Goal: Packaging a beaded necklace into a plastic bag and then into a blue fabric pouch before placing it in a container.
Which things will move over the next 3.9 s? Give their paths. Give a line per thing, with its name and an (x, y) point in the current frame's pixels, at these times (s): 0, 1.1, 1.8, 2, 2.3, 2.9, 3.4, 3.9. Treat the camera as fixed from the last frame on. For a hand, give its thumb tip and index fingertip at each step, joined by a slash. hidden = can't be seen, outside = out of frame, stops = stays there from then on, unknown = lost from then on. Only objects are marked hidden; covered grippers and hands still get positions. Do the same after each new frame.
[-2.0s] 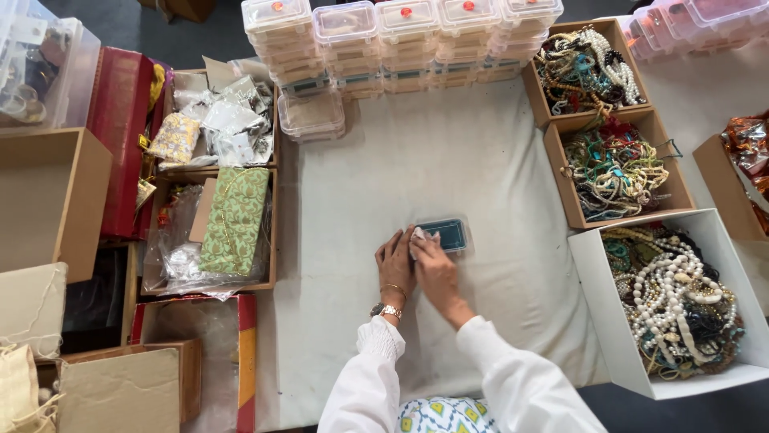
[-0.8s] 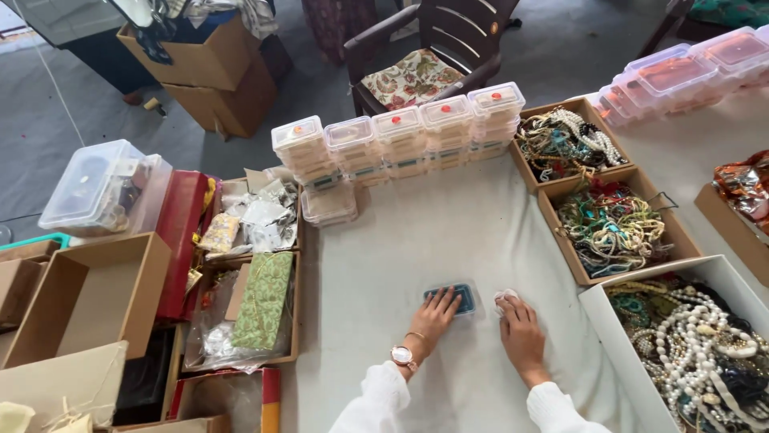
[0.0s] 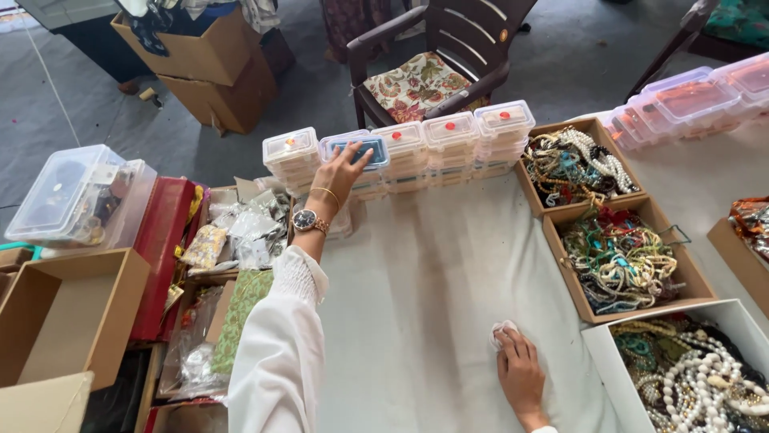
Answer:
clear plastic box with blue contents: (359, 153) (341, 145) stops
pale pink cloth: (503, 332) (507, 333) (507, 334) (506, 333) (506, 331) (504, 332) (507, 344) (410, 421)
left hand: (351, 166)/(371, 147) (331, 175)/(314, 120) (336, 169)/(325, 131) (334, 162)/(328, 135) (337, 164)/(328, 135) (418, 347)/(408, 308) outside/(450, 432) outside/(397, 423)
right hand: (503, 350)/(499, 333) (506, 350)/(501, 333) (507, 350)/(502, 333) (507, 350)/(501, 332) (507, 349)/(501, 332) (504, 351)/(499, 334) (501, 360)/(496, 345) (419, 419)/(421, 395)

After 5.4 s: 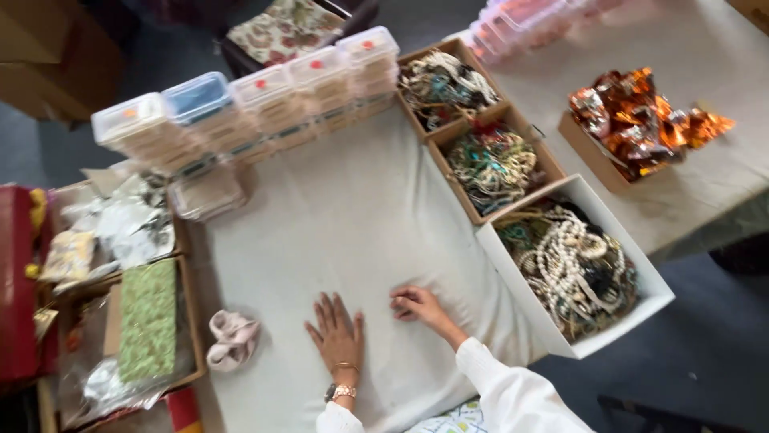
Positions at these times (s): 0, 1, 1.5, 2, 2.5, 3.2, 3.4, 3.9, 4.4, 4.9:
pale beaded necklace: hidden (492, 153) (494, 177) (497, 160) (496, 169) (494, 178) (490, 178) (545, 116) (545, 131) (495, 174)
right hand: (399, 298)/(393, 295) (506, 145)/(495, 143) (508, 190)/(503, 187) (509, 172)/(503, 164) (503, 198)/(500, 196) (503, 196)/(512, 189) (499, 185)/(503, 183) (596, 74)/(595, 74) (573, 84)/(572, 77) (491, 189)/(497, 175)

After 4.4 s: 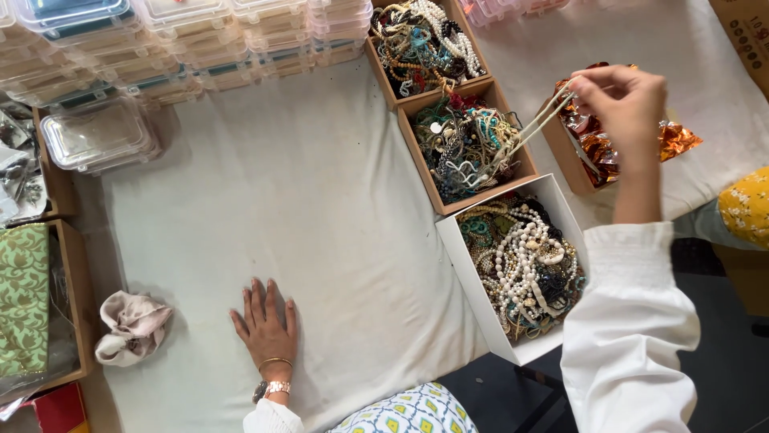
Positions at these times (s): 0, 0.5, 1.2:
pale beaded necklace: (529, 131) (460, 164) (529, 96)
right hand: (573, 81)/(574, 71) (454, 181)/(462, 166) (577, 59)/(579, 32)

